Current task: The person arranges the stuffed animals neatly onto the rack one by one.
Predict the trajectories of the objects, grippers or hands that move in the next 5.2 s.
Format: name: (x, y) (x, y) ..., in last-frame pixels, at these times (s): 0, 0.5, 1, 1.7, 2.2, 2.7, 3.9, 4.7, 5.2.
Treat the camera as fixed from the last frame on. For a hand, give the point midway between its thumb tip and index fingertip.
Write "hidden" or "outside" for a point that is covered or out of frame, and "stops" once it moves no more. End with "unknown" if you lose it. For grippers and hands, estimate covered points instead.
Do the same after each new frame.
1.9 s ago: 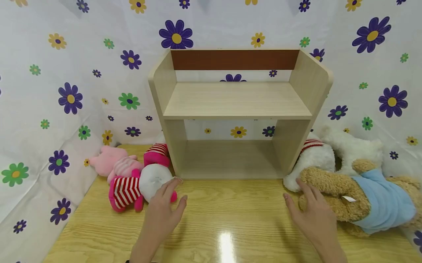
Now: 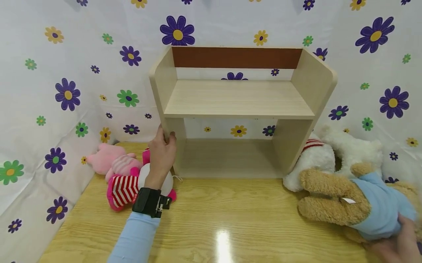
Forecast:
brown teddy bear in blue hoodie: hidden (378, 198) (358, 187) (282, 191) (272, 199) (267, 210) (266, 203) (252, 184) (235, 154)

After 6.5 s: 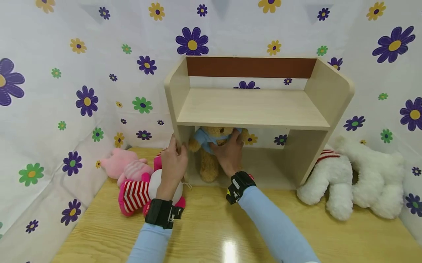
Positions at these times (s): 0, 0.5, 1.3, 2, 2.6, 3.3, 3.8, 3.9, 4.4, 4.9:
right hand: (215, 134) (214, 139) (200, 161) (202, 162) (219, 166) (313, 157) (332, 159) (332, 159) (324, 159) (319, 161)

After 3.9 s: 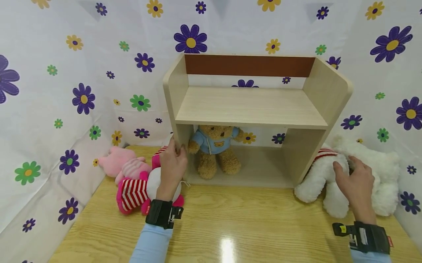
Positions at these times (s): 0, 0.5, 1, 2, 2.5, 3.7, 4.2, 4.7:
white teddy bear in striped sweater: (326, 166) (326, 166) (325, 164) (325, 164) (325, 163) (323, 175) stops
right hand: (330, 158) (322, 157) (316, 159) (315, 160) (316, 159) (319, 169) (336, 171) (317, 174)

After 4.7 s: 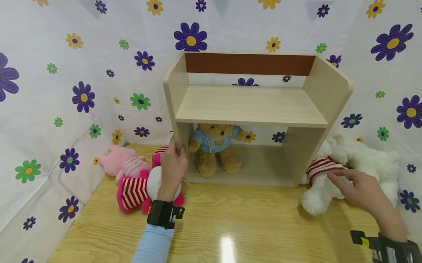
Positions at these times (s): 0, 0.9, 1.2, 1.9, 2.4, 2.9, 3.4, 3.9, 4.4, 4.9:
white teddy bear in striped sweater: (326, 173) (337, 180) (336, 179) (327, 179) (327, 179) (328, 178) (337, 180) (346, 180) (348, 180) (328, 182)
right hand: (317, 172) (326, 174) (327, 173) (318, 174) (317, 175) (318, 176) (327, 178) (334, 179) (332, 174) (309, 174)

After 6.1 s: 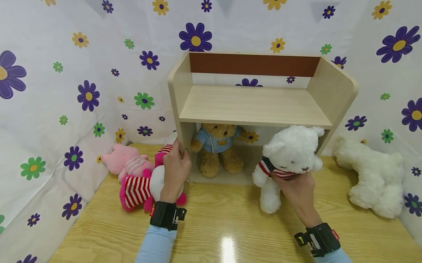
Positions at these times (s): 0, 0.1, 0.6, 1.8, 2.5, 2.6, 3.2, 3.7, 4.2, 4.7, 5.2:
white teddy bear in striped sweater: (284, 167) (283, 165) (275, 157) (266, 145) (256, 144) (255, 145) (252, 146) (253, 146) (252, 147) (245, 147) (247, 148)
right hand: (269, 162) (267, 160) (260, 153) (259, 138) (249, 139) (248, 139) (245, 148) (246, 149) (243, 152) (236, 153) (240, 155)

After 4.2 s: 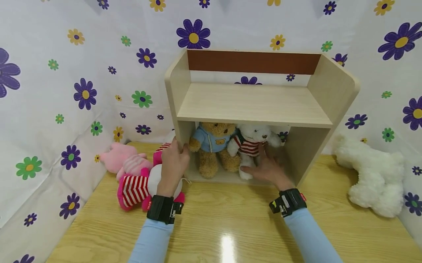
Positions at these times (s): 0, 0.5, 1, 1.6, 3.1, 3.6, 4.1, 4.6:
fluffy white plush animal: (375, 172) (375, 172) (375, 172) (375, 172) (375, 172) (372, 169) (341, 171) (336, 175)
right hand: (242, 151) (235, 151) (239, 154) (251, 160) (348, 173) (348, 179) (321, 186) (332, 165)

